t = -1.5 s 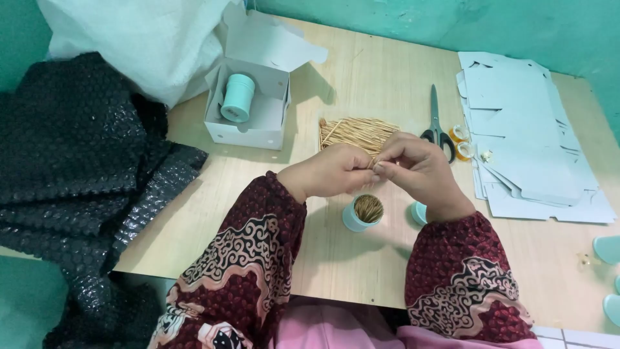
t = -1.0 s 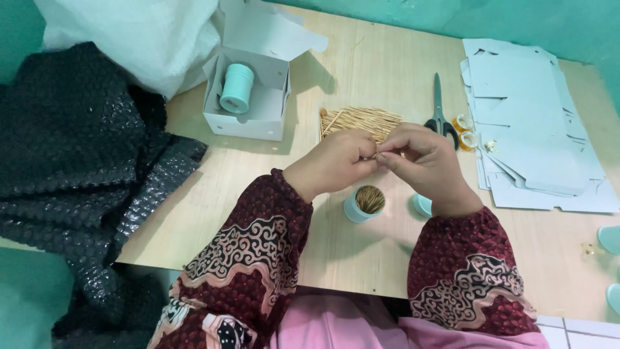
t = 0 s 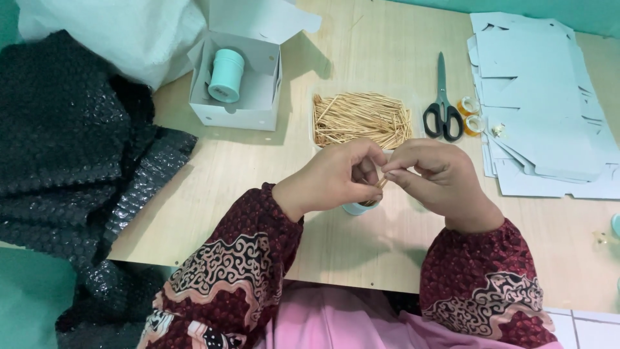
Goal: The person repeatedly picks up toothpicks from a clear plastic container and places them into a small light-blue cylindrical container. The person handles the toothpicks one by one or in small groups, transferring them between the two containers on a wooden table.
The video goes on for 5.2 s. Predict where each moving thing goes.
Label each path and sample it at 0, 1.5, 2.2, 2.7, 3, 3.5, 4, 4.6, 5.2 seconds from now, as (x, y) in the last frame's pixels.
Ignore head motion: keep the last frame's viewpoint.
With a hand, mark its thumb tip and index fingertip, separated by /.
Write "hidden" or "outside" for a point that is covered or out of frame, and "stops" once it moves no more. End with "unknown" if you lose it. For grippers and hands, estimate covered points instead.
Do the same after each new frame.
small bunch of wooden toothpicks: (382, 180) (368, 183) (368, 186) (370, 189) (369, 189) hidden hidden hidden hidden
few wooden toothpicks: hidden hidden hidden hidden hidden hidden (365, 185) (374, 150) (373, 158)
left hand: (381, 195)/(387, 168) (364, 175)/(369, 175) (359, 185)/(359, 185) (368, 205)/(366, 184) (366, 200)/(364, 183) (357, 187)/(360, 182) (362, 186)/(361, 185) (363, 149)/(367, 149) (372, 157)/(372, 157)
right hand: (385, 172)/(382, 171) (372, 182)/(367, 180) (378, 184)/(367, 183) (380, 192)/(372, 189) (379, 193)/(369, 189) (371, 203)/(361, 179) (373, 192)/(358, 182) (387, 147)/(380, 141) (376, 171)/(371, 157)

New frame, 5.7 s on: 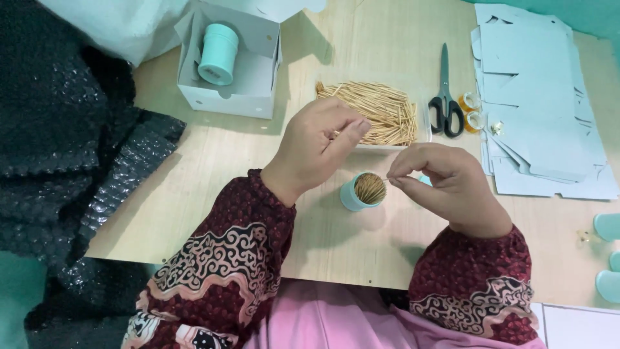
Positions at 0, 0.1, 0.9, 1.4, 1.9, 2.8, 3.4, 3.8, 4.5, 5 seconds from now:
small bunch of wooden toothpicks: hidden hidden hidden hidden hidden hidden hidden (374, 100) (380, 97) (367, 84)
left hand: (363, 124)/(367, 132) (363, 121)/(367, 129) (342, 126)/(355, 130) (345, 127)/(349, 126) (352, 117)/(349, 116) (354, 112)/(350, 113) (349, 103)/(352, 102) (353, 104)/(356, 103) (375, 108)/(376, 111) (372, 97)/(374, 99)
right hand: (391, 178)/(387, 178) (391, 185)/(384, 184) (388, 178)/(370, 171) (385, 166)/(372, 165) (374, 127)/(370, 117) (370, 120)/(375, 119) (368, 122)/(374, 120) (382, 105)/(381, 104) (380, 106)/(391, 83) (363, 125)/(381, 103)

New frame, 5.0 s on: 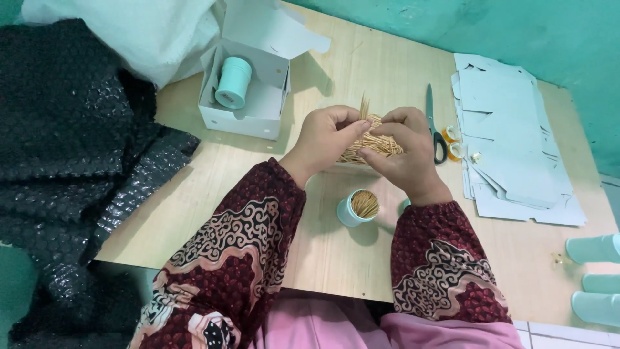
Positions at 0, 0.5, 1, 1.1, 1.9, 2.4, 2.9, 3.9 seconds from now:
small bunch of wooden toothpicks: (363, 112) (364, 116) (353, 106) (350, 103) (373, 153) (381, 156) (378, 157) (377, 161)
left hand: (368, 124)/(369, 126) (370, 123)/(371, 123) (362, 113)/(364, 111) (359, 109)/(362, 107) (375, 160)/(378, 157) (389, 168)/(383, 165) (380, 157)/(376, 159) (381, 159)/(377, 165)
right hand: (359, 147)/(375, 129) (366, 145)/(365, 142) (374, 149)/(373, 151) (379, 150)/(376, 149) (352, 180)/(388, 118) (358, 179)/(381, 128) (358, 180)/(378, 128) (357, 184)/(379, 130)

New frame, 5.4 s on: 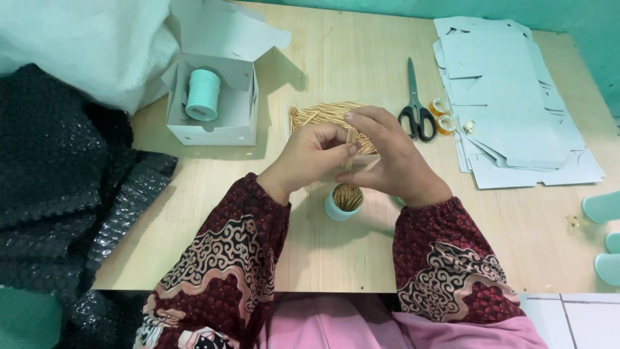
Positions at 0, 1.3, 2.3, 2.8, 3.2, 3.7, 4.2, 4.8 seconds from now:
small bunch of wooden toothpicks: (351, 148) (358, 175) (355, 185) (353, 185) (348, 189) (346, 191) hidden hidden
left hand: (354, 149)/(356, 148) (362, 184)/(364, 184) (331, 189)/(353, 191) (331, 189)/(349, 189) (328, 181)/(343, 184) (332, 183)/(340, 186) (330, 186)/(348, 190) (326, 185)/(341, 194)
right hand: (333, 173)/(345, 115) (359, 173)/(359, 170) (359, 186)/(361, 181) (357, 184)/(357, 180) (353, 188)/(355, 183) (354, 186)/(349, 183) (375, 182)/(355, 186) (380, 183)/(357, 190)

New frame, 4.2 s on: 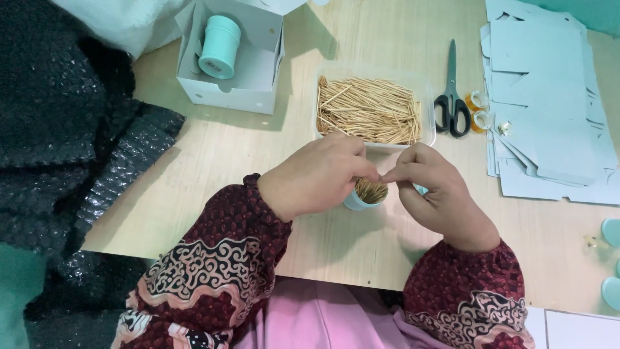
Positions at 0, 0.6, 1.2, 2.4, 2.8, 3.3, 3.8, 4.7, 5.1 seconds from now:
small bunch of wooden toothpicks: hidden hidden hidden hidden (366, 124) (369, 126) (375, 113) (385, 107) (381, 113)
left hand: (355, 175)/(373, 181) (350, 173)/(366, 185) (353, 178)/(364, 189) (352, 143)/(348, 138) (355, 144)/(348, 139) (360, 135)/(357, 125) (375, 109)/(363, 117) (374, 116)/(377, 113) (379, 120)/(383, 115)
right hand: (405, 177)/(384, 178) (410, 178)/(384, 184) (412, 188)/(380, 203) (382, 123)/(382, 115) (377, 123)/(376, 117) (377, 122)/(378, 120) (378, 114)/(380, 110) (390, 107)/(397, 98) (382, 110)/(392, 101)

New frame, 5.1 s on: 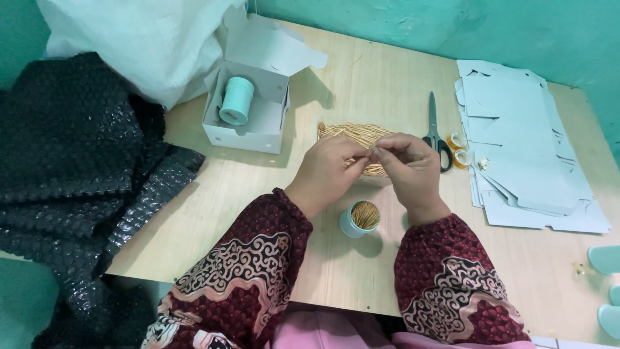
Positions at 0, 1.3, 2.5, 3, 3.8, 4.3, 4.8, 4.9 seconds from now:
small bunch of wooden toothpicks: (370, 152) (363, 158) (391, 198) (378, 207) (364, 211) hidden hidden hidden
left hand: (368, 158)/(372, 154) (365, 158)/(369, 154) (389, 199)/(392, 200) (351, 200)/(375, 205) (360, 212)/(363, 202) (355, 212)/(351, 212) (361, 212)/(354, 211) (364, 225)/(354, 211)
right hand: (371, 150)/(378, 142) (347, 177)/(369, 138) (393, 200)/(394, 195) (383, 205)/(383, 202) (369, 214)/(366, 211) (371, 226)/(362, 209) (382, 212)/(373, 202) (383, 214)/(377, 204)

